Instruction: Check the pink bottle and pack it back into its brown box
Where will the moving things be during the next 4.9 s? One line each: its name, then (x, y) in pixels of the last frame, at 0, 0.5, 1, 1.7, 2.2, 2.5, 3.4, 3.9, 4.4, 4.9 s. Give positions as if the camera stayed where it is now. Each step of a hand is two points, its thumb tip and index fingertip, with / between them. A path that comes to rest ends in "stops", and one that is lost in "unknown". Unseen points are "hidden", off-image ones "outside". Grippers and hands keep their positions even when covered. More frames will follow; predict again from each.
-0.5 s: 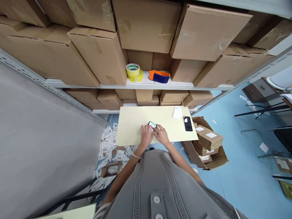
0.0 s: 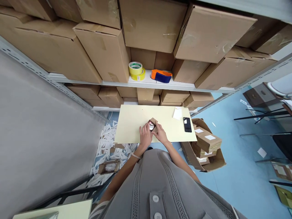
pink bottle with silver lid: (151, 127) (151, 127) (151, 127) (150, 128) (150, 128) (152, 125) (163, 119) (148, 115) (139, 100) (148, 86)
left hand: (151, 132)/(149, 123) (151, 132)/(143, 123) (152, 132)/(144, 123) (151, 133)/(146, 123) (151, 133)/(147, 124) (151, 133)/(146, 123) (162, 128)/(155, 111) (154, 119)/(147, 110) (138, 99)/(137, 96) (137, 92)/(141, 86)
right hand: (153, 132)/(156, 121) (154, 132)/(155, 125) (156, 129)/(153, 123) (150, 132)/(150, 125) (151, 131)/(150, 124) (156, 126)/(156, 119) (168, 121)/(169, 109) (155, 119)/(159, 103) (156, 111)/(149, 107) (156, 105)/(164, 94)

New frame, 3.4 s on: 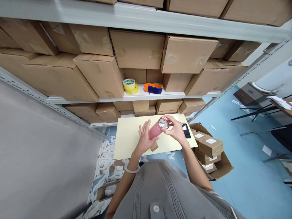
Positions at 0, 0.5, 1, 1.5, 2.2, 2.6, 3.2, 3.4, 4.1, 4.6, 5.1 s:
pink bottle with silver lid: (158, 128) (144, 126) (134, 113) (140, 100) (131, 109) (122, 108) (125, 104) (134, 104) (143, 104) (140, 106) (147, 110)
left hand: (158, 137)/(151, 121) (150, 129)/(142, 121) (133, 113)/(132, 110) (131, 107)/(134, 101) (130, 110)/(135, 110) (121, 112)/(127, 110) (118, 109)/(124, 103) (128, 107)/(131, 101) (140, 107)/(143, 102) (139, 110)/(139, 103) (140, 104)/(148, 105)
right hand: (163, 129)/(163, 118) (150, 129)/(152, 114) (150, 121)/(144, 119) (149, 116)/(156, 105) (142, 127)/(138, 119) (144, 119)/(137, 117) (136, 117)/(135, 111) (138, 120)/(146, 108) (165, 111)/(154, 107) (153, 116)/(152, 108) (144, 116)/(151, 99)

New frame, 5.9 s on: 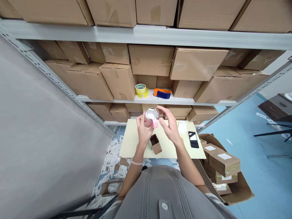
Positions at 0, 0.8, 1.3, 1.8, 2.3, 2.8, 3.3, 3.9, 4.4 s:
pink bottle with silver lid: (151, 117) (153, 121) (153, 129) (156, 128) (157, 136) (153, 141) (154, 141) (155, 140) hidden
left hand: (156, 124)/(148, 114) (139, 140)/(137, 132) (139, 146)/(140, 140) (152, 141)/(151, 135) (149, 143)/(151, 137) (149, 143)/(151, 137) (150, 143)/(151, 136) (151, 144)/(150, 136) (155, 144)/(158, 140)
right hand: (160, 118)/(157, 107) (155, 123)/(155, 115) (155, 128)/(152, 124) (160, 129)/(161, 119) (161, 139)/(159, 130) (156, 144)/(149, 137) (156, 143)/(153, 136) (163, 145)/(158, 137) (161, 143)/(159, 140)

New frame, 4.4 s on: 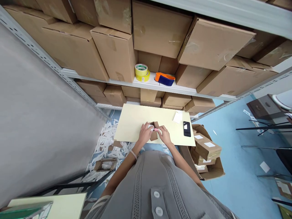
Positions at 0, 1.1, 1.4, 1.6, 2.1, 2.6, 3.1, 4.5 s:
left hand: (151, 131)/(155, 127) (154, 130)/(154, 130) (153, 130)/(154, 130) (154, 129)/(155, 130) (154, 130)/(154, 129) (154, 132)/(155, 129) (148, 127)/(148, 122) (147, 127)/(148, 125)
right hand: (158, 131)/(156, 127) (159, 130)/(159, 129) (158, 131)/(159, 130) (159, 131)/(160, 130) (159, 131)/(161, 128) (159, 131)/(159, 129) (158, 133)/(153, 130) (156, 125)/(154, 125)

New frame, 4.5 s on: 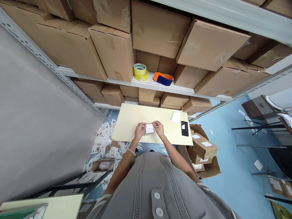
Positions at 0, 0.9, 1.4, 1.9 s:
small green and brown carton with white top: (149, 128) (147, 126) (130, 109) (130, 110)
left hand: (145, 126)/(147, 125) (143, 121)/(145, 123) (127, 106)/(128, 108) (125, 107)/(127, 108)
right hand: (154, 124)/(152, 124) (150, 120)/(147, 124) (132, 104)/(132, 109) unknown

